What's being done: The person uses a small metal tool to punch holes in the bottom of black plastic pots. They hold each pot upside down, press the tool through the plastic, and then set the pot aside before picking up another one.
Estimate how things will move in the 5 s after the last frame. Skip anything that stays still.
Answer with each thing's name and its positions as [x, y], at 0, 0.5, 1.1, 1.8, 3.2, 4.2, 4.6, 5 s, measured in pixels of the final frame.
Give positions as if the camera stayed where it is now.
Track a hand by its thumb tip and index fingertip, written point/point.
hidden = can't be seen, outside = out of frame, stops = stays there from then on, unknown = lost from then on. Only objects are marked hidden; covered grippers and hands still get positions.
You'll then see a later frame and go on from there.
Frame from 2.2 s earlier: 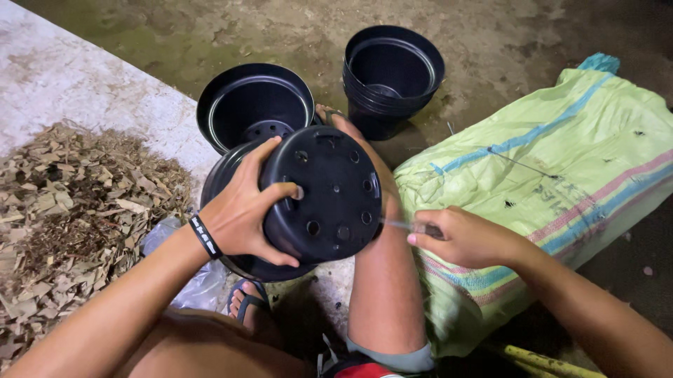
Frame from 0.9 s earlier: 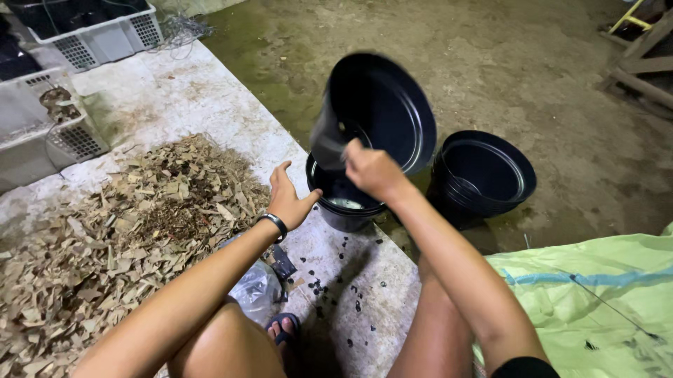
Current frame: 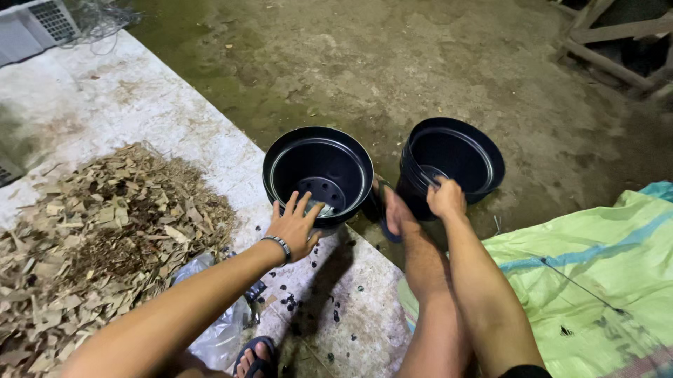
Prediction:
black plastic pot: [318, 176] [317, 177] [314, 175] [316, 179] [349, 200] stops
black plastic pot: [455, 160] [452, 159] [461, 165] [466, 168] [408, 229] [373, 323] [367, 319] [364, 316]
small metal knife: [432, 182] [435, 179] [446, 180] [436, 180] hidden [455, 308] stops
left hand: [320, 234]/[321, 202] [303, 223]/[315, 216] [311, 229]/[312, 213] [312, 232]/[312, 214] [335, 300]/[338, 225] [307, 370]/[350, 285] [310, 374]/[357, 291] [313, 377]/[360, 294]
right hand: [432, 186]/[438, 176] [434, 184]/[439, 186] [439, 183]/[443, 184] [441, 184]/[444, 182] [459, 238]/[437, 215] [471, 329]/[468, 304] [471, 326]/[469, 300] [466, 325]/[466, 300]

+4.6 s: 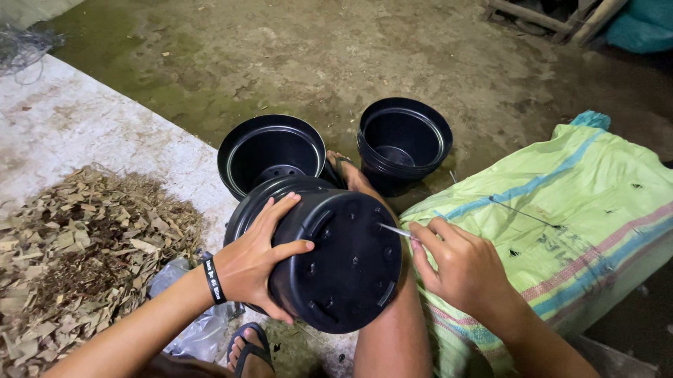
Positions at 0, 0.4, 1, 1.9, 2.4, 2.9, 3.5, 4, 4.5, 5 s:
left hand: [289, 325]/[313, 241] [292, 327]/[317, 244] [297, 329]/[323, 248] [294, 332]/[339, 269] [303, 332]/[345, 273] [302, 328]/[345, 272] [301, 332]/[348, 282] [300, 334]/[350, 263] [311, 338]/[363, 273] [311, 336]/[362, 273]
right hand: [417, 247]/[412, 226] [414, 247]/[410, 227] [412, 252]/[411, 233] [409, 242]/[419, 242] [420, 251]/[418, 226] [434, 253]/[427, 235] [411, 248]/[416, 259] [426, 247]/[410, 224] [412, 234]/[424, 242] [428, 243]/[420, 226]

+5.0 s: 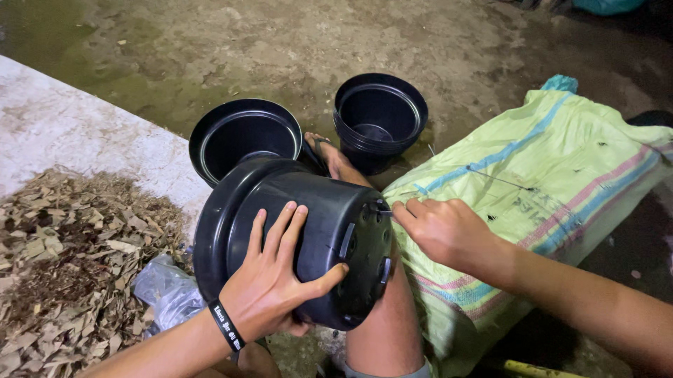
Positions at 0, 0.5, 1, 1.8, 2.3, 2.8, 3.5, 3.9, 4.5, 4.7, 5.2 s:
small metal knife: [388, 212] [402, 233] [412, 227] [386, 211] [398, 230] [387, 229] [396, 236] [390, 236] [404, 239] [394, 242] [406, 246]
left hand: [299, 334]/[346, 267] [302, 333]/[349, 274] [287, 318]/[299, 223] [285, 321]/[295, 228] [283, 319]/[293, 224] [291, 322]/[308, 229] [293, 330]/[336, 261] [294, 336]/[342, 268] [298, 335]/[341, 270] [297, 338]/[345, 273] [299, 335]/[343, 267]
right hand: [412, 228]/[403, 211] [396, 238]/[391, 246] [420, 242]/[421, 226] [400, 220]/[397, 207] [417, 242]/[406, 222] [418, 241]/[396, 213] [408, 239]/[420, 247] [414, 255]/[406, 241] [410, 245]/[411, 233] [402, 252]/[409, 241] [401, 251]/[401, 254]

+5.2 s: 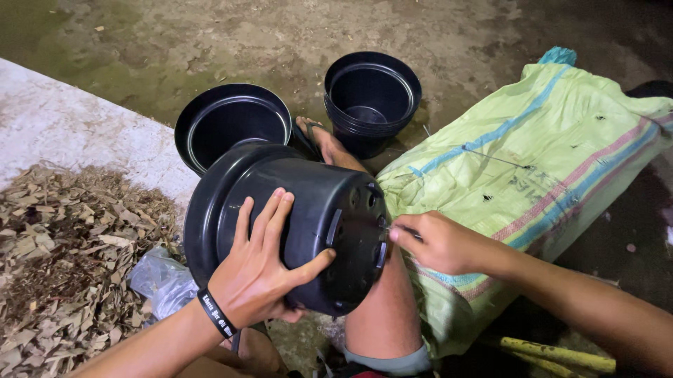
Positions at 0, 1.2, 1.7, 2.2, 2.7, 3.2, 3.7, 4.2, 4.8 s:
small metal knife: [400, 229] [397, 234] [387, 223] [395, 219] [409, 233] [392, 237] [377, 235] stops
left hand: [294, 321]/[335, 253] [287, 325]/[326, 258] [299, 319]/[317, 232] [315, 331]/[357, 259] [285, 301]/[294, 204] [280, 296]/[286, 195] [294, 299]/[302, 201] [297, 308]/[323, 223] [298, 311]/[332, 232]
right hand: [395, 234]/[395, 237] [400, 224]/[395, 239] [400, 237]/[395, 218] [398, 226]/[407, 226] [418, 246]/[409, 229] [415, 254]/[396, 229] [417, 247]/[382, 224] [396, 246]/[410, 243] [393, 250]/[398, 245]

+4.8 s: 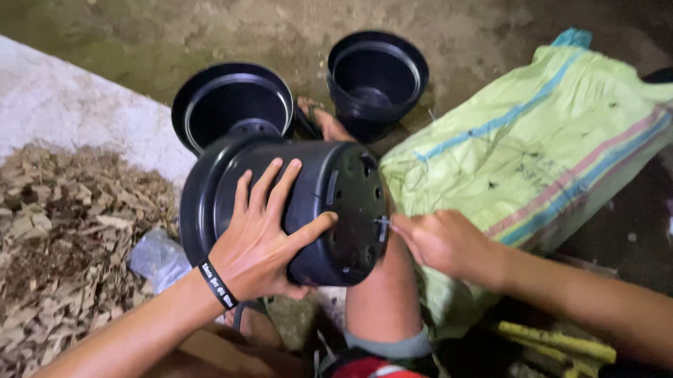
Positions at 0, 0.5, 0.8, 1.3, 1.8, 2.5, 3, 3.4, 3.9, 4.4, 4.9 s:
black plastic pot: [286, 210] [285, 208] [286, 207] [286, 208] [289, 208] [289, 213] [289, 211] [293, 214] [294, 192] [301, 219] [290, 222]
small metal knife: [385, 222] [387, 232] [388, 233] [399, 234] [388, 236] [402, 232] [383, 227] [399, 223] [401, 175] [396, 180] [395, 223]
left hand: [300, 293]/[336, 215] [293, 297]/[332, 228] [301, 300]/[342, 242] [300, 292]/[327, 214] [296, 299]/[337, 227] [298, 288]/[312, 202] [297, 295]/[326, 223] [298, 283]/[298, 189] [309, 266]/[289, 177] [272, 290]/[282, 182] [282, 283]/[286, 183]
right hand: [397, 235]/[402, 230] [393, 231]/[393, 247] [396, 241]/[405, 238] [400, 246]/[402, 238] [394, 244]/[404, 247] [407, 243]/[410, 237] [391, 225]/[396, 244] [407, 228]/[411, 236] [386, 201]/[377, 179] [372, 196]/[366, 172] [409, 231]/[413, 221]

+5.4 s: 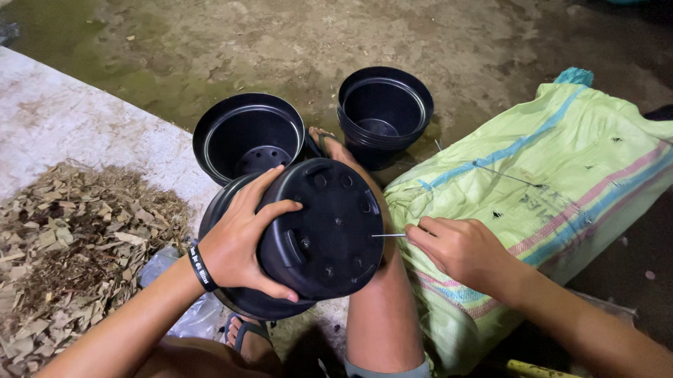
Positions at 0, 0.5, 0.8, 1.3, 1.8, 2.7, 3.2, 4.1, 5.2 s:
small metal knife: [395, 235] [389, 241] [388, 244] [390, 240] [391, 252] [391, 249] [388, 250] [399, 247] [404, 236]
left hand: [293, 298]/[298, 201] [316, 311]/[321, 226] [312, 315]/[328, 235] [318, 313]/[323, 232] [318, 314]/[329, 236] [316, 313]/[330, 241] [317, 315]/[329, 239] [320, 311]/[324, 226] [311, 298]/[309, 207]
right hand: [420, 247]/[411, 231] [418, 261]/[401, 231] [401, 255]/[400, 250] [405, 253]/[405, 245] [397, 251]/[391, 265] [399, 255]/[397, 256] [399, 257]/[400, 251] [397, 254]/[395, 242] [423, 245]/[428, 249]

